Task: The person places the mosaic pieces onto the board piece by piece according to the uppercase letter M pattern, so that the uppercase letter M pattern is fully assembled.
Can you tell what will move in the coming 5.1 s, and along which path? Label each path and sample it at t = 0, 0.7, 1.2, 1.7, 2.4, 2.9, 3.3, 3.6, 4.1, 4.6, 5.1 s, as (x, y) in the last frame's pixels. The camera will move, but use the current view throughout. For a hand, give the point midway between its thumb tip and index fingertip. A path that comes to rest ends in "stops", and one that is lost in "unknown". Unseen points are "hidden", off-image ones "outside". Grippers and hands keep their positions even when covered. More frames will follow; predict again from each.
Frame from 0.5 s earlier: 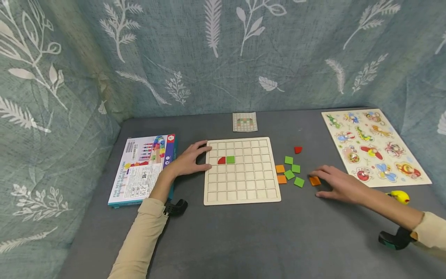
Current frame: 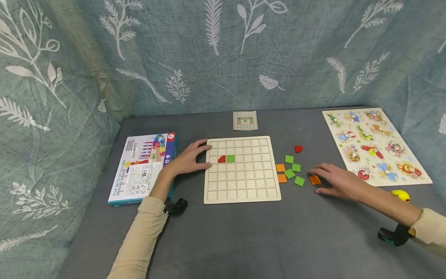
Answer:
orange square mosaic tile: (315, 180) (315, 180) (315, 180) (314, 180) (313, 182) (314, 183) (314, 180) (314, 179) (315, 169) (315, 165) (310, 164)
right hand: (300, 182) (298, 181) (298, 181) (297, 180) (298, 181) (299, 182) (300, 180) (299, 179) (301, 169) (302, 166) (295, 165)

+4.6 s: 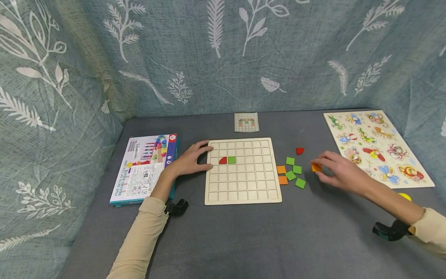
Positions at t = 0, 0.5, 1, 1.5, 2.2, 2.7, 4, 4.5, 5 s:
orange square mosaic tile: (316, 167) (311, 166) (306, 161) (304, 161) (303, 161) (303, 158) (293, 157) (289, 156) (284, 155)
right hand: (302, 168) (296, 167) (291, 163) (291, 164) (290, 163) (290, 161) (281, 160) (277, 160) (273, 159)

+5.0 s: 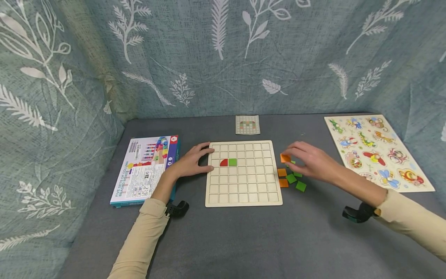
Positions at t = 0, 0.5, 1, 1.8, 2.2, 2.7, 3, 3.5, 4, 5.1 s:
orange square mosaic tile: (285, 158) (282, 157) (278, 156) (275, 155) (274, 155) (271, 155) (269, 155) (268, 156) (267, 156) (260, 155)
right hand: (275, 161) (268, 159) (265, 157) (263, 158) (262, 157) (260, 157) (258, 158) (257, 159) (256, 159) (250, 156)

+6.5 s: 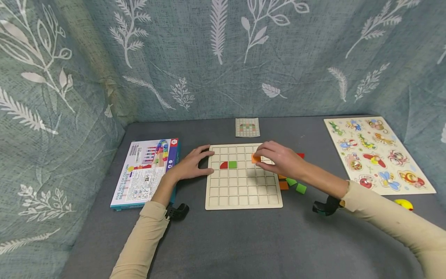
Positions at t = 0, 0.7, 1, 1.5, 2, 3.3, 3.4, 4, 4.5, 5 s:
orange square mosaic tile: (256, 159) (253, 159) (251, 160) (246, 160) (242, 160) (241, 164) stops
right hand: (246, 162) (242, 162) (241, 162) (237, 162) (232, 162) (230, 167) (230, 167) (240, 158) (262, 162) (278, 168)

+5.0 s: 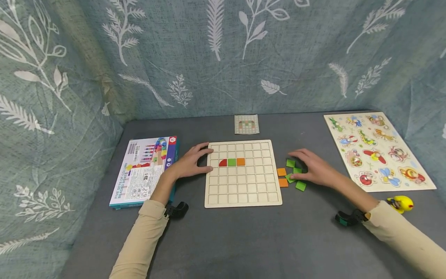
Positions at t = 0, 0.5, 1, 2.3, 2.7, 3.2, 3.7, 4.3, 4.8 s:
green square mosaic tile: (298, 171) (298, 171) (298, 171) (296, 171) (297, 171) (299, 170) (297, 163) (290, 159) (283, 158)
right hand: (278, 165) (283, 168) (283, 170) (286, 171) (285, 171) (287, 169) (285, 163) (278, 160) (272, 159)

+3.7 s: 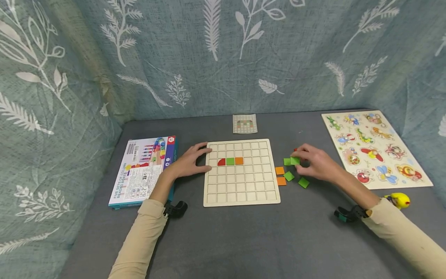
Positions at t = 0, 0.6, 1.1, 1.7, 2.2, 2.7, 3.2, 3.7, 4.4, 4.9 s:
green square mosaic tile: (295, 161) (288, 158) (281, 157) (272, 159) (262, 158) (257, 158) (253, 158) (249, 158) stops
right hand: (283, 161) (276, 159) (270, 158) (262, 160) (253, 160) (248, 160) (244, 159) (241, 159) (239, 159) (238, 161)

